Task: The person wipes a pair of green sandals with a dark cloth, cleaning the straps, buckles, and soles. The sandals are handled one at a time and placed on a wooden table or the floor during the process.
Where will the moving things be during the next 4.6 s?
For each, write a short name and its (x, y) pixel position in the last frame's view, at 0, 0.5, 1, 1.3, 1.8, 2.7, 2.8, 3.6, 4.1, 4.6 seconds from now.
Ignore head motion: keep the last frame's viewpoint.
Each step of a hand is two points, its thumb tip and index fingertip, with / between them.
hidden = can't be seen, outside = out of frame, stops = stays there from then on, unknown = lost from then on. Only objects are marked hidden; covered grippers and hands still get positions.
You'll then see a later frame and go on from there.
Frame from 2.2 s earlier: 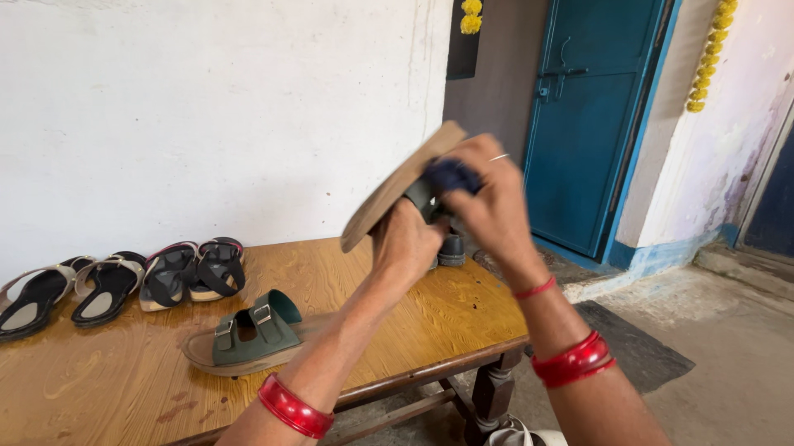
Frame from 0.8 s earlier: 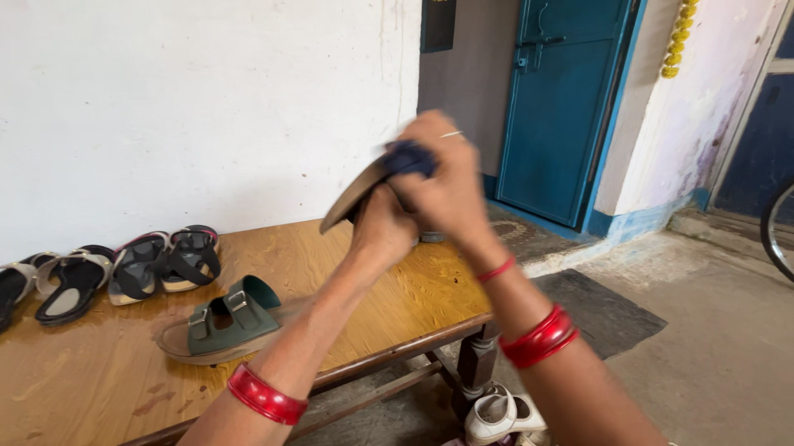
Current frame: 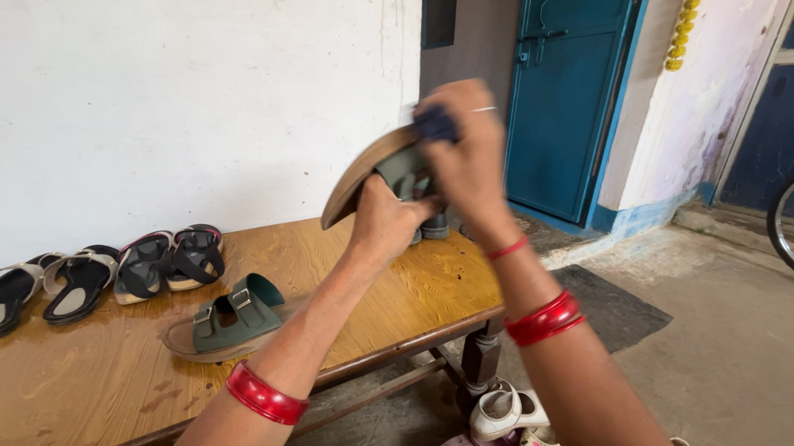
green two-strap buckle sandal: (395, 165) (394, 176) (409, 189) (433, 199) (418, 263) (401, 257) (401, 260) (402, 258) (389, 258) (395, 256)
dark blue cloth: (434, 125) (410, 157) (513, 154) (493, 134) (409, 185) (422, 211) (413, 200) (418, 209) (410, 227) (440, 281)
left hand: (435, 208)/(427, 196) (431, 214)/(429, 197) (414, 202)/(406, 201) (403, 218)/(410, 224) (429, 233)/(411, 200) (403, 238)/(381, 204) (406, 238)/(380, 201) (407, 239)/(384, 205) (393, 243)/(370, 206) (399, 236)/(372, 210)
right hand: (433, 140)/(426, 118) (414, 167)/(402, 148) (504, 143)/(512, 136) (457, 160)/(476, 127) (401, 209)/(400, 180) (412, 187)/(400, 191) (417, 164)/(399, 182) (421, 174)/(405, 193) (406, 190)/(392, 208) (415, 230)/(412, 252)

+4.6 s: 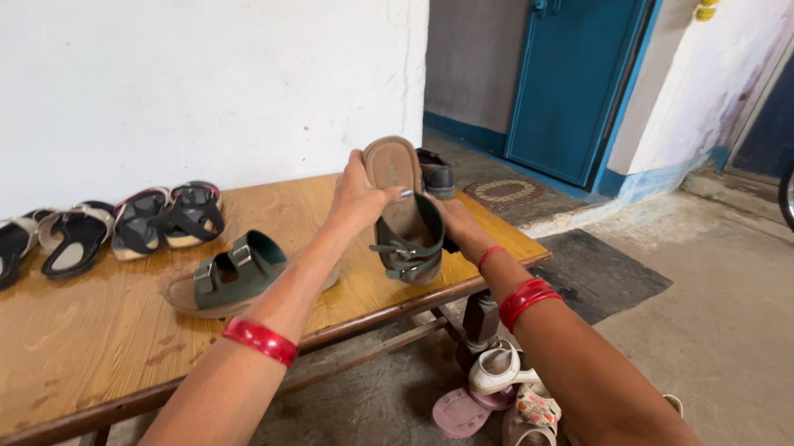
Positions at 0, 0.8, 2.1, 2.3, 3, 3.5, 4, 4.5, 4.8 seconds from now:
green two-strap buckle sandal: (403, 213) (414, 217) (408, 214) (401, 210) (384, 214) (431, 174) (430, 213) (420, 217) (423, 216)
dark blue cloth: (449, 240) (434, 168) (429, 188) (452, 255) (440, 251) (510, 121) (428, 128) (429, 134) (427, 141)
left hand: (409, 192)/(381, 163) (419, 196)/(389, 163) (411, 193)/(381, 163) (406, 193)/(377, 164) (380, 194)/(346, 182) (336, 152)/(334, 160) (445, 195)/(436, 167) (437, 191)/(416, 165) (430, 193)/(412, 161)
right hand: (425, 187)/(420, 210) (432, 132)/(421, 149) (419, 160)/(412, 172) (430, 219)/(431, 237) (429, 209)/(423, 234) (483, 128)/(497, 114) (411, 149)/(419, 126) (416, 142)/(418, 119) (418, 145)/(412, 121)

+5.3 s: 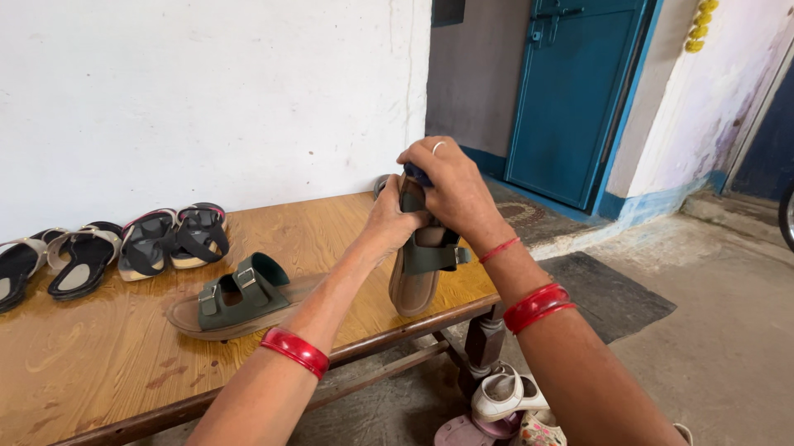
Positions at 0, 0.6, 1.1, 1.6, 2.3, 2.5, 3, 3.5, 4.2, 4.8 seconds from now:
green two-strap buckle sandal: (422, 238) (419, 235) (408, 235) (373, 236) (378, 230) (376, 231) (383, 236) (385, 237) (385, 224) (345, 172)
dark blue cloth: (417, 173) (439, 162) (416, 187) (439, 259) (376, 232) (370, 234) (378, 239) (406, 252) (403, 252) (391, 218)
left hand: (433, 216)/(418, 185) (417, 183)/(413, 158) (387, 149)/(410, 156) (324, 159)/(348, 168) (334, 160)/(358, 163) (330, 163)/(354, 164) (347, 161)/(370, 166) (349, 169)/(352, 170) (335, 152)/(350, 166) (315, 138)/(351, 145)
right hand: (417, 175)/(408, 159) (426, 165)/(441, 148) (423, 188)/(402, 186) (440, 242)/(447, 241) (390, 255)/(369, 221) (394, 271)/(375, 239) (391, 273)/(374, 233) (417, 231)/(393, 223) (380, 252)/(384, 241) (373, 213)/(378, 208)

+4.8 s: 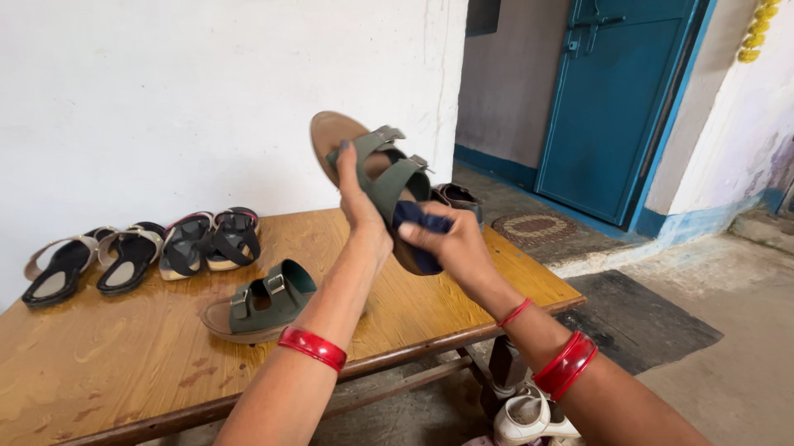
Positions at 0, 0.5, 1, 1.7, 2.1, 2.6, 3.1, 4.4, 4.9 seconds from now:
green two-strap buckle sandal: (376, 183) (375, 173) (368, 181) (348, 172) (386, 188) (393, 190) (392, 187) (442, 168) (424, 168)
dark blue cloth: (421, 230) (418, 214) (421, 197) (407, 208) (420, 212) (420, 228) (441, 186) (434, 209) (438, 196)
left hand: (349, 150)/(382, 156) (356, 148)/(389, 162) (334, 154)/(362, 152) (314, 149)/(352, 150) (353, 138)/(382, 156) (368, 146)/(375, 168) (379, 141)/(384, 160) (358, 141)/(407, 157) (352, 133)/(379, 139)
right hand: (403, 226)/(408, 221) (410, 185)/(408, 194) (427, 161)/(402, 172) (396, 189)/(385, 178) (431, 218)/(411, 200) (428, 241)/(404, 205) (454, 204)/(423, 176) (404, 193)/(415, 209) (442, 213)/(421, 191)

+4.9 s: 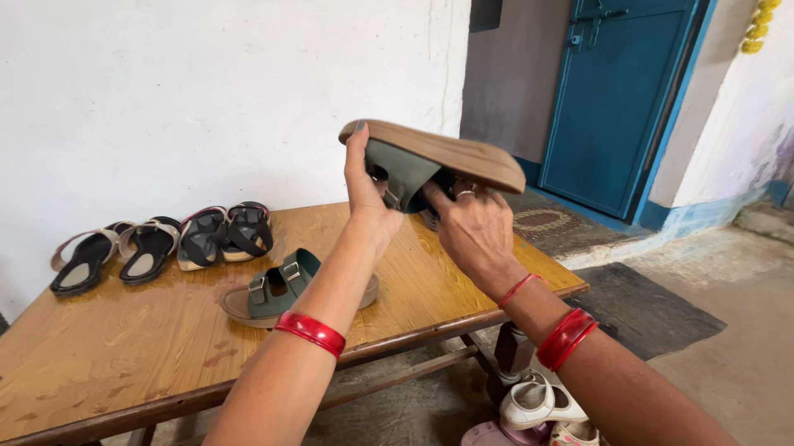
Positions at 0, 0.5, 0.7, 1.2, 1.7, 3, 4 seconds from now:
green two-strap buckle sandal: (428, 161) (426, 170) (426, 162) (414, 191) (450, 156) (478, 151) (441, 151)
dark blue cloth: (442, 188) (428, 218) (434, 207) (451, 214) hidden (455, 216) (449, 173)
left hand: (360, 127)/(385, 134) (365, 131)/(382, 136) (373, 131)/(379, 157) (355, 119)/(373, 129) (376, 125)/(377, 144) (402, 127)/(406, 141) (377, 136)/(388, 153)
right hand: (445, 204)/(425, 184) (425, 230)/(418, 200) (430, 216)/(428, 186) (425, 216)/(426, 213) (473, 202)/(460, 195) (435, 212)/(428, 183) (444, 180)/(460, 154)

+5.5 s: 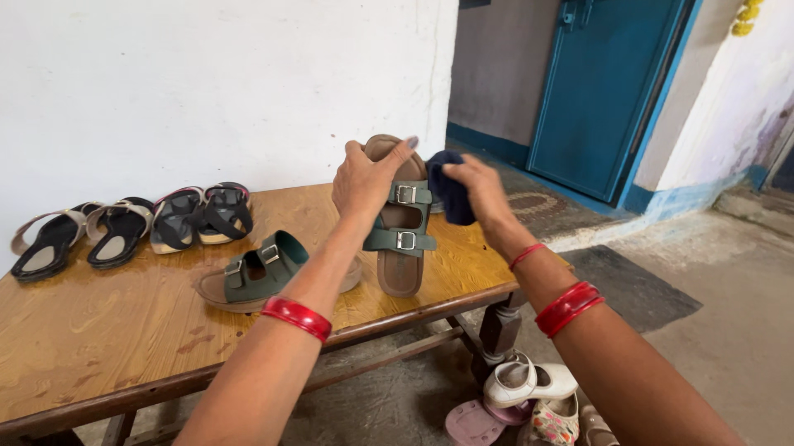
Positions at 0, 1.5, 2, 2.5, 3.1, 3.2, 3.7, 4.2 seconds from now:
green two-strap buckle sandal: (401, 217) (418, 212) (420, 220) (401, 209) (424, 269) (426, 273) (431, 271) (431, 265)
dark blue cloth: (450, 187) (469, 187) (437, 184) (463, 216) (464, 259) (477, 250) (421, 290) (421, 268)
left hand: (420, 144)/(375, 163) (418, 177)/(412, 188) (423, 189)/(425, 182) (390, 169)/(390, 181) (434, 234)/(415, 228) (427, 239)/(413, 232) (417, 252)/(414, 238) (406, 254)/(407, 229)
right hand: (452, 164)/(441, 167) (463, 177)/(449, 167) (432, 184)/(434, 168) (464, 216)/(459, 204) (464, 242)/(462, 232) (480, 235)/(479, 224) (424, 307)/(415, 285) (425, 269)/(421, 258)

